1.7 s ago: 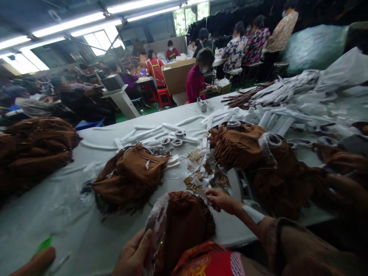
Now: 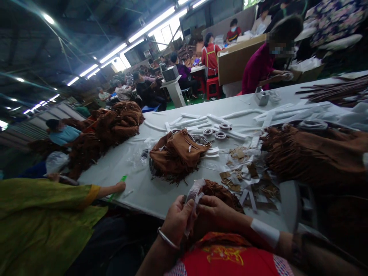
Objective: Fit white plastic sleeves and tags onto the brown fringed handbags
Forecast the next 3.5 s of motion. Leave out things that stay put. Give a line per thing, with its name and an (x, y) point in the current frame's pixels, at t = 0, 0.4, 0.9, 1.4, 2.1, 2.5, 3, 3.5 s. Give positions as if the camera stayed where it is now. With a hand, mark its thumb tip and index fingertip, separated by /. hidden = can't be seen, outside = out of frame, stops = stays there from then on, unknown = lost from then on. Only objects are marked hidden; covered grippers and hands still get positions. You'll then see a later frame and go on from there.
brown fringed handbag with plastic-wrapped handle: (208, 215) (207, 213) (209, 231) (208, 235) (211, 241) (215, 234) (220, 225) (224, 217)
small white plastic sleeve: (198, 199) (197, 201) (188, 201) (188, 207) hidden hidden hidden hidden
left hand: (192, 199)/(191, 205) (191, 201)/(193, 205) (197, 211)/(199, 209) (196, 217)/(199, 215) (199, 225)/(199, 224) (202, 228)/(206, 227) (200, 231)/(193, 203) (209, 215)/(210, 213)
right hand: (199, 208)/(196, 212) (198, 213)/(199, 218) (192, 201)/(196, 207) (190, 212)/(192, 214) (197, 221)/(197, 223) (200, 207)/(198, 207) (196, 198)/(200, 203) (219, 177)/(220, 179)

